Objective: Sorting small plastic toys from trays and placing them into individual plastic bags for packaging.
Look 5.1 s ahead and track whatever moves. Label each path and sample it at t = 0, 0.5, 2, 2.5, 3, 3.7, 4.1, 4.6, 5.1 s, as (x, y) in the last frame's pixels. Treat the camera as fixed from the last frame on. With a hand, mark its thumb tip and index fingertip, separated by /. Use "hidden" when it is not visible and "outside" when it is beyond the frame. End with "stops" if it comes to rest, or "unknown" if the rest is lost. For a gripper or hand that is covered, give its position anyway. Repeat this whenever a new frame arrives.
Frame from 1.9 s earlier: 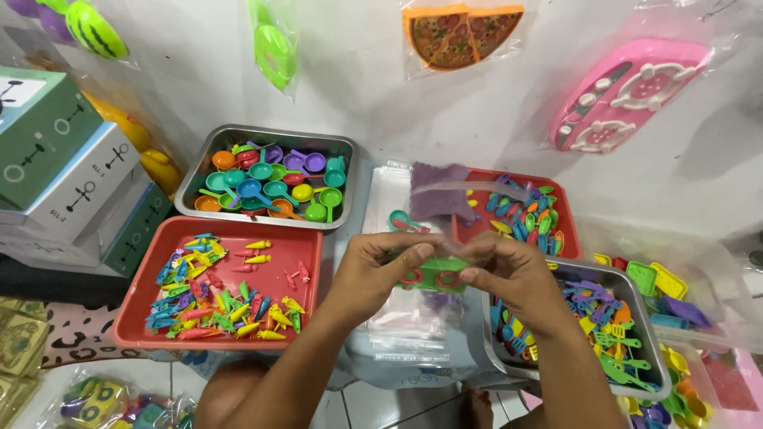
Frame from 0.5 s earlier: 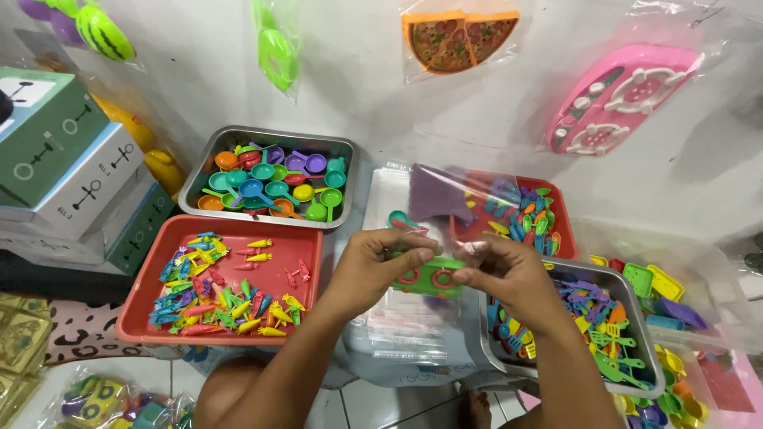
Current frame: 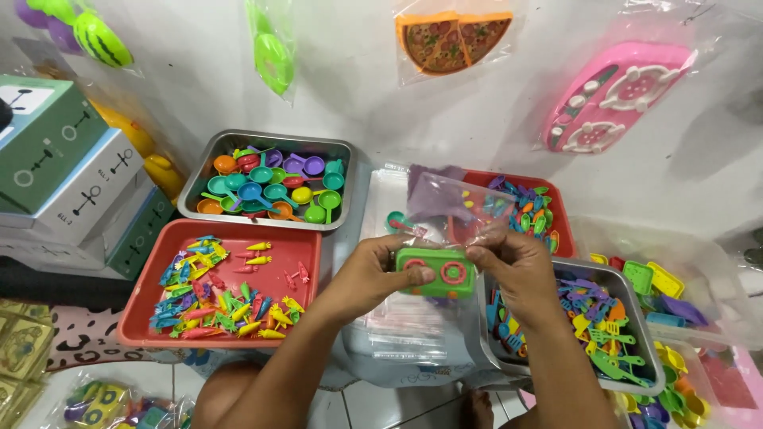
green toy stove with red burners: (435, 273) (428, 275) (402, 327) (391, 316) (376, 323) (361, 321) (379, 317) (385, 315) (400, 326)
clear plastic bag: (451, 236) (455, 235) (399, 274) (392, 264) (372, 268) (370, 261) (392, 264) (400, 279) (413, 296)
red toy utensil set: hidden hidden (408, 253) (408, 253) (450, 262) (519, 276) (432, 257) (469, 237) (481, 233)
left hand: (427, 279)/(430, 248) (430, 268)/(435, 257) (407, 241)/(418, 232) (399, 242)/(406, 233) (387, 243)/(393, 234) (384, 229)/(397, 215) (412, 247)/(421, 235) (425, 260)/(429, 248) (438, 293)/(441, 271)
right hand: (469, 255)/(471, 253) (476, 252)/(474, 246) (429, 302)/(423, 274) (442, 262)/(441, 246) (402, 236)/(403, 214) (537, 252)/(533, 251) (464, 248)/(457, 240) (516, 222)/(519, 213) (516, 217)/(517, 212)

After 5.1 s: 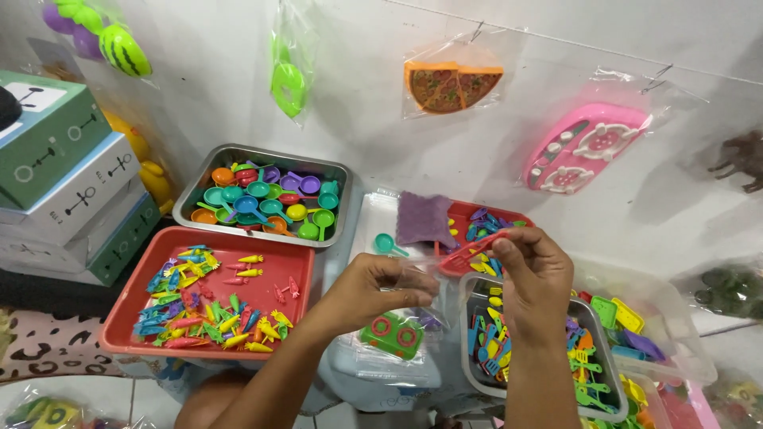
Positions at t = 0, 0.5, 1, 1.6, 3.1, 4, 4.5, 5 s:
green toy stove with red burners: (392, 335) (392, 334) (393, 332) hidden (382, 377) (381, 375) (386, 368) (392, 360)
clear plastic bag: (405, 307) (405, 304) (411, 304) (504, 342) (398, 320) (400, 307) (403, 302) (410, 291)
red toy utensil set: (470, 251) (445, 260) (446, 266) (579, 283) (437, 261) (431, 271) (422, 264) (427, 259)
left hand: (429, 305)/(432, 285) (426, 293)/(431, 270) (426, 283)/(429, 279) (461, 359)/(468, 343) (422, 282)/(420, 262) (418, 278)/(419, 257) (414, 263)/(416, 246) (421, 280)/(418, 236)
right hand: (500, 239)/(501, 235) (472, 247)/(479, 235) (466, 260)/(467, 246) (609, 269)/(591, 264) (452, 250)/(451, 251) (441, 256)/(440, 238) (441, 258)/(452, 226) (450, 254)/(448, 249)

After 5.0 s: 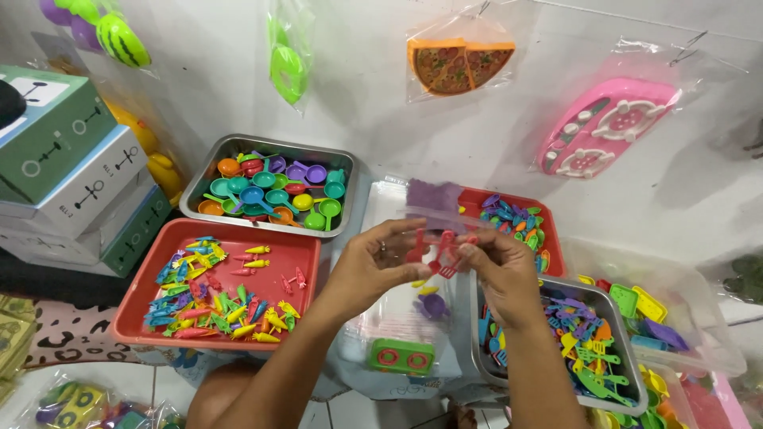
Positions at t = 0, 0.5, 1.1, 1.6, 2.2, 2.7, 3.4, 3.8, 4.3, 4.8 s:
green toy stove with red burners: (402, 357) (403, 343) (405, 335) (389, 323) (388, 326) (401, 325) (402, 312) stops
clear plastic bag: (421, 286) (422, 273) (428, 267) (426, 264) (426, 267) (443, 262) (436, 257) stops
left hand: (431, 275)/(428, 229) (429, 280)/(432, 269) (427, 295)/(431, 272) (415, 255)/(421, 251) (415, 263)/(420, 264) (430, 290)/(431, 271) (430, 278)/(425, 264) (426, 285)/(425, 271) stops
right hand: (463, 247)/(461, 242) (470, 247)/(468, 236) (464, 252)/(463, 243) (457, 254)/(457, 244) (451, 258)/(450, 245) (449, 256)/(453, 245) (466, 248)/(465, 239) (463, 257)/(464, 238) (465, 251)/(467, 241) (469, 252)/(465, 237)

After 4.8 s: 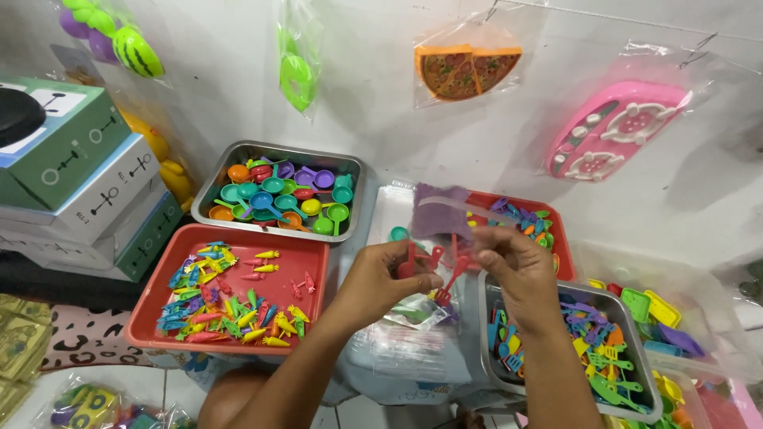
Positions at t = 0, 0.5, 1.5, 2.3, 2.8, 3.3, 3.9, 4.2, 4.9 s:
green toy stove with red burners: (412, 310) (415, 300) (418, 294) (412, 291) (422, 293) (426, 304) (430, 306) (425, 313) (422, 311)
clear plastic bag: (446, 256) (447, 256) (445, 247) (439, 246) (461, 252) (466, 250) (452, 254) (456, 248) (461, 243)
red toy utensil set: (438, 266) (441, 262) (438, 260) (434, 257) (451, 258) (447, 263) (445, 263) stops
left hand: (436, 289)/(430, 268) (437, 278)/(434, 262) (435, 288)/(432, 268) (423, 243)/(425, 240) (438, 285)/(433, 255) (433, 281)/(431, 276) (442, 290)/(436, 277) (439, 288)/(436, 272) (441, 282)/(440, 266)
right hand: (474, 253)/(470, 239) (470, 261)/(471, 245) (452, 269)/(459, 231) (460, 256)/(462, 237) (483, 243)/(486, 232) (459, 252)/(468, 238) (476, 246)/(474, 217) (488, 237)/(482, 236) (473, 244)/(477, 235)

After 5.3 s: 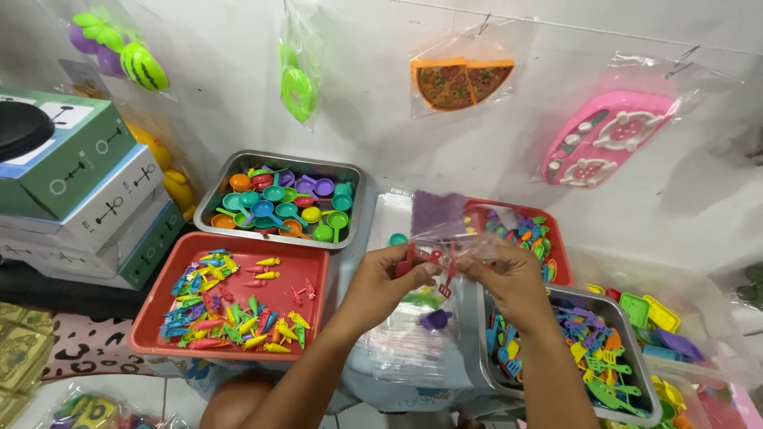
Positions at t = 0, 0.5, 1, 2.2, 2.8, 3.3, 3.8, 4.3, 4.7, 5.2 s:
green toy stove with red burners: (418, 300) (419, 297) (420, 308) (427, 300) (434, 308) (433, 301) (424, 295) (424, 292) (427, 295) (420, 287)
clear plastic bag: (448, 259) (458, 240) (460, 253) (471, 257) (477, 260) (472, 261) (469, 244) (477, 247) (478, 249) (474, 245)
red toy utensil set: (433, 267) (436, 267) (441, 281) (445, 276) (449, 273) (452, 265) (446, 261) (453, 264) (452, 262) (448, 255)
left hand: (432, 269)/(433, 263) (433, 275)/(434, 261) (437, 280)/(438, 274) (438, 323)/(432, 300) (434, 323)/(437, 310) (438, 309)/(431, 284) (431, 303)/(425, 281) (429, 306)/(428, 286) (430, 301)/(429, 274) (423, 292)/(424, 263)
right hand: (454, 260)/(457, 256) (463, 256)/(462, 245) (443, 272)/(447, 262) (438, 268)/(441, 259) (436, 264)/(442, 251) (438, 256)/(446, 241) (463, 262)/(464, 231) (454, 274)/(463, 250) (450, 272)/(459, 253) (476, 256)/(476, 239)

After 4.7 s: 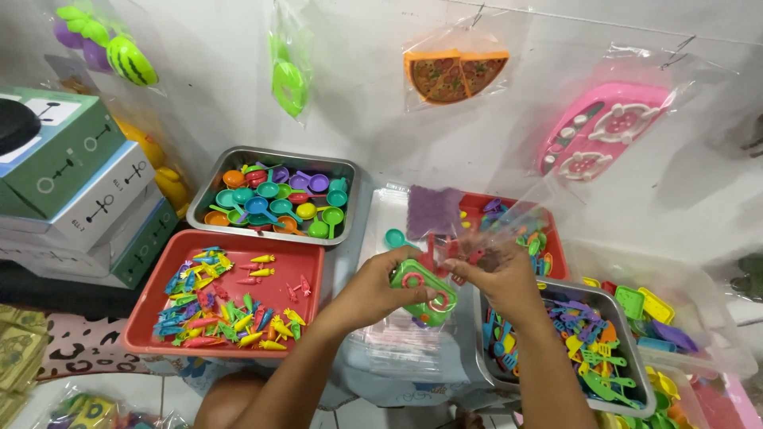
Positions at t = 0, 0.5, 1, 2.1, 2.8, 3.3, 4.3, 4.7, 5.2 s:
clear plastic bag: (475, 245) (470, 241) (478, 231) (469, 225) (461, 245) (448, 239) (450, 245) (453, 248) (452, 253)
red toy utensil set: (448, 259) (444, 251) (447, 252) (441, 247) (449, 248) (436, 245) (435, 250) stops
left hand: (426, 298)/(426, 271) (419, 288)/(421, 260) (418, 292)/(422, 260) (420, 295)/(423, 261) (425, 299)/(429, 258) (420, 289)/(421, 254) (416, 296)/(420, 260) (421, 301)/(422, 267) (421, 298)/(426, 266)
right hand: (447, 268)/(456, 249) (473, 252)/(473, 235) (475, 257)/(482, 237) (464, 263)/(470, 243) (438, 263)/(448, 253) (467, 249)/(467, 245) (463, 257)/(463, 244) (465, 251)/(468, 239) (459, 259)/(465, 241)

